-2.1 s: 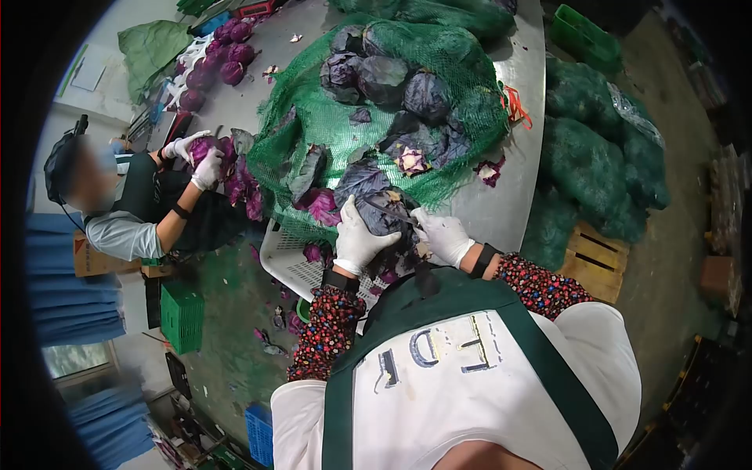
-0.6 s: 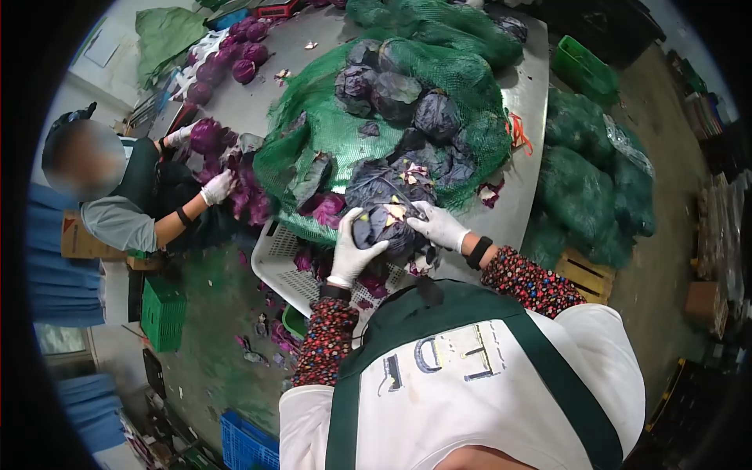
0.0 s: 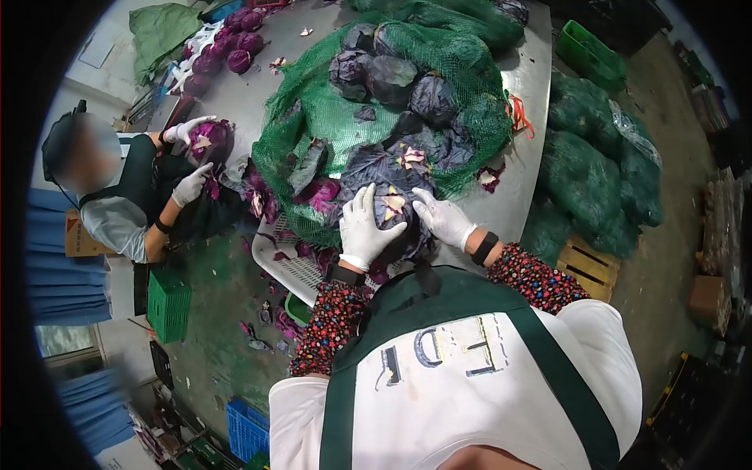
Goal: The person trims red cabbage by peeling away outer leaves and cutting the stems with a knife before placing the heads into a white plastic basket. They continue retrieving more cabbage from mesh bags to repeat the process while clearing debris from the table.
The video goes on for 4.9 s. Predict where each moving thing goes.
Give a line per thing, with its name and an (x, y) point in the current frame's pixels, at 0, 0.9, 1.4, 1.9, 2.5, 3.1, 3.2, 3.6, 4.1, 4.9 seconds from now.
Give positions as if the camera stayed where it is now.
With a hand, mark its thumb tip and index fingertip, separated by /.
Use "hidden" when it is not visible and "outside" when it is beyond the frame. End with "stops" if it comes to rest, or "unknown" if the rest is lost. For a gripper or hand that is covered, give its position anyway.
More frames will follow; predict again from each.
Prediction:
red cabbage head: (392, 219) (372, 234) (378, 222) (380, 223) (389, 227) (399, 221) (400, 217) (401, 220) (382, 229) (383, 212)
small knife: hidden hidden (390, 194) (414, 208) (442, 140) (404, 194) (402, 185) (414, 165) (395, 197) (390, 205)
large cupped dark cabbage leaf: hidden hidden hidden hidden (432, 216) (456, 188) stops
left hand: (401, 226)/(369, 185) (383, 247)/(344, 222) (391, 241)/(351, 202) (393, 235)/(353, 206) (400, 240)/(364, 193) (406, 233)/(371, 192) (411, 231)/(376, 189) (408, 244)/(376, 200) (389, 250)/(368, 208) (399, 231)/(376, 189)
right hand: (415, 205)/(417, 189) (420, 186)/(422, 185) (381, 209)/(392, 192) (418, 215)/(425, 206) (436, 176)/(448, 159) (414, 202)/(413, 188) (415, 195)/(411, 186) (421, 178)/(424, 175) (404, 202)/(408, 177) (410, 215)/(412, 182)

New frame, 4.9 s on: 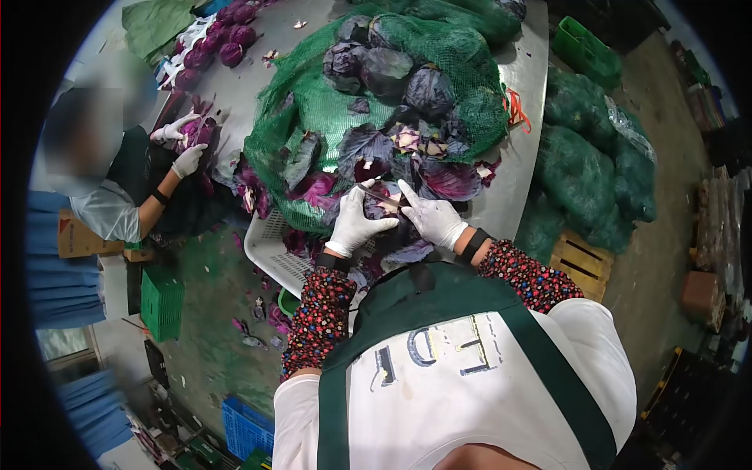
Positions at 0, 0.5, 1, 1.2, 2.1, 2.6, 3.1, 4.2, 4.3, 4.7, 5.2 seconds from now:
red cabbage head: (378, 206) (391, 213) (371, 212) (379, 211) (385, 224) (385, 219) (366, 213) (378, 206) (378, 207) (384, 204) (376, 212)
small knife: (385, 199) (402, 161) (388, 180) (388, 182) (386, 190) (385, 186) (402, 165) (397, 176) (399, 173) (396, 182) (403, 181)
left hand: (395, 224)/(371, 182) (401, 232)/(372, 192) (391, 223)/(349, 201) (399, 223)/(358, 195) (387, 249)/(371, 198) (384, 246)/(374, 195) (378, 233)/(345, 193) (395, 223)/(354, 188) (394, 224)/(354, 189) (398, 225)/(369, 182) (390, 236)/(363, 193)
right hand: (405, 208)/(407, 174) (408, 168)/(414, 166) (394, 200)/(397, 183) (395, 209)/(395, 187) (382, 208)/(397, 188) (389, 196)/(400, 193) (407, 183)/(416, 172) (403, 198)/(408, 194) (405, 199)/(410, 199) (404, 199)/(403, 193) (402, 204)/(415, 174)

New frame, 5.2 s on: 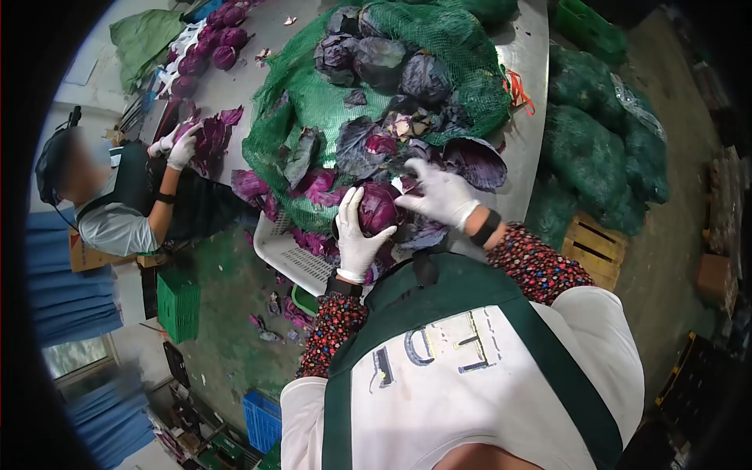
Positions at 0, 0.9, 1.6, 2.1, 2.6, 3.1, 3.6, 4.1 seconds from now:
red cabbage head: (376, 208) (389, 208) (370, 202) (369, 212) (333, 220) (345, 241) (347, 204) (349, 203)
small knife: (402, 174) (422, 149) (403, 165) (396, 138) (402, 139) (382, 215) (388, 200) (390, 170)
left hand: (392, 231)/(361, 190) (400, 233)/(367, 184) (379, 213)/(343, 192) (332, 219)/(351, 198) (333, 230)/(349, 201) (363, 227)/(366, 207) (316, 214)/(343, 193) (326, 211)/(343, 193)
right hand: (402, 198)/(414, 166) (422, 167)/(433, 162) (424, 176)/(425, 172) (397, 171)/(399, 152) (416, 188)/(409, 165) (372, 253)/(377, 218) (370, 220)/(373, 187) (377, 213)/(389, 197)

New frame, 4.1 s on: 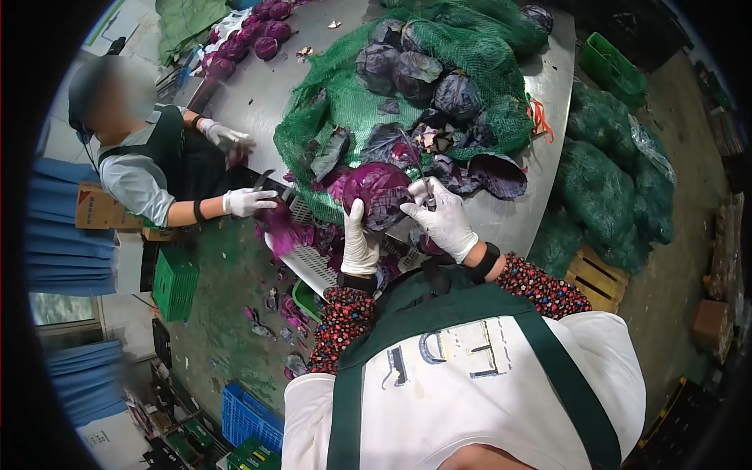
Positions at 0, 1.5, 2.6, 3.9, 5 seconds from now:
red cabbage head: (376, 196) (398, 199) (409, 198) (405, 198) (409, 214)
small knife: (419, 170) (403, 177) (417, 150) (411, 175) (402, 192)
left hand: (354, 200)/(370, 188) (414, 214)/(375, 182) (422, 217)/(390, 180) (427, 209)/(383, 183) (423, 236)/(400, 189)
right hand: (403, 208)/(415, 196) (416, 197)/(414, 174) (430, 161)/(434, 156) (429, 192)/(422, 178) (412, 221)/(412, 188)

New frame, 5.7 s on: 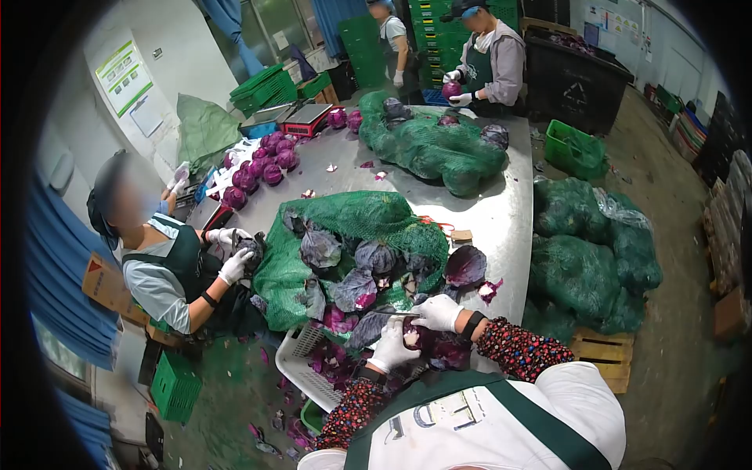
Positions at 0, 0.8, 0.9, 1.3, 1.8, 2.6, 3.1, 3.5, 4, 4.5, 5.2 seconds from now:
red cabbage head: (411, 337) (409, 335) (410, 333) (418, 325) (421, 320) (422, 305) (422, 321) (422, 326) (416, 325) (405, 334) (412, 330)
small knife: (398, 314) (391, 311) (393, 308) (407, 317) (424, 328) (428, 305) (436, 293) (425, 291) (399, 295) (412, 308) (414, 313)
left hand: (418, 350)/(405, 314) (417, 350)/(402, 314) (418, 351)/(404, 313) (420, 346)/(406, 307) (430, 335)/(405, 301) (430, 312)/(410, 294) (429, 338)/(409, 298) (423, 345)/(410, 301) (420, 349)/(411, 308) (412, 353)/(393, 317) (417, 351)/(402, 311)
right hand: (415, 324)/(416, 315) (413, 320)/(414, 315) (413, 317)/(414, 313) (425, 303)/(429, 301) (443, 337)/(445, 327) (450, 304)/(450, 301) (450, 302)/(454, 300) (420, 308)/(430, 291) (419, 301)/(419, 296) (413, 327)/(414, 304) (422, 323)/(428, 322)

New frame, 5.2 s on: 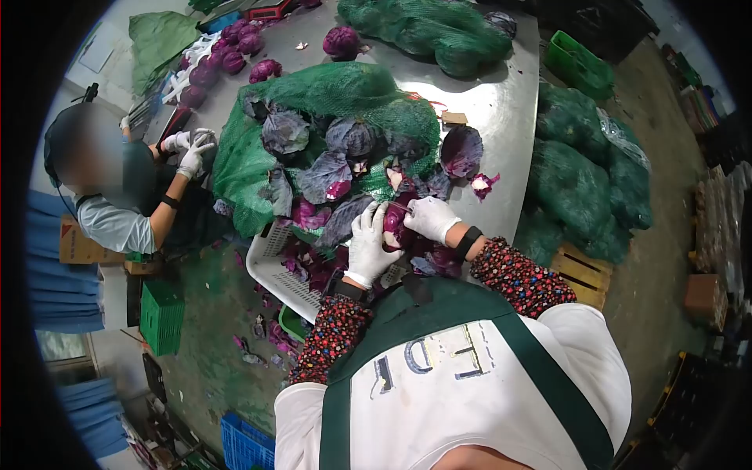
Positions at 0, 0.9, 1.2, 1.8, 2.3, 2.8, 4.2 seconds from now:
red cabbage head: (395, 226) (372, 229) (377, 226) (347, 219) (302, 224) (287, 229) (309, 230)
small knife: (397, 204) (406, 195) (401, 207) (418, 205) (457, 174) hidden hidden
loose bright purple cabbage leaves: hidden (404, 201) (403, 211) (403, 211) (403, 211) (373, 255) hidden
left hand: (399, 252)/(383, 203) (388, 251)/(352, 210) (394, 245)/(357, 207) (347, 225)/(335, 202) (268, 239)/(307, 205) (251, 252)/(293, 211) (270, 253)/(315, 212)
right hand: (406, 218)/(413, 216) (401, 217)/(419, 189) (388, 238)/(412, 214) (416, 233)/(421, 230) (451, 183)/(459, 171) (378, 249)/(373, 229) (355, 239)/(347, 236)

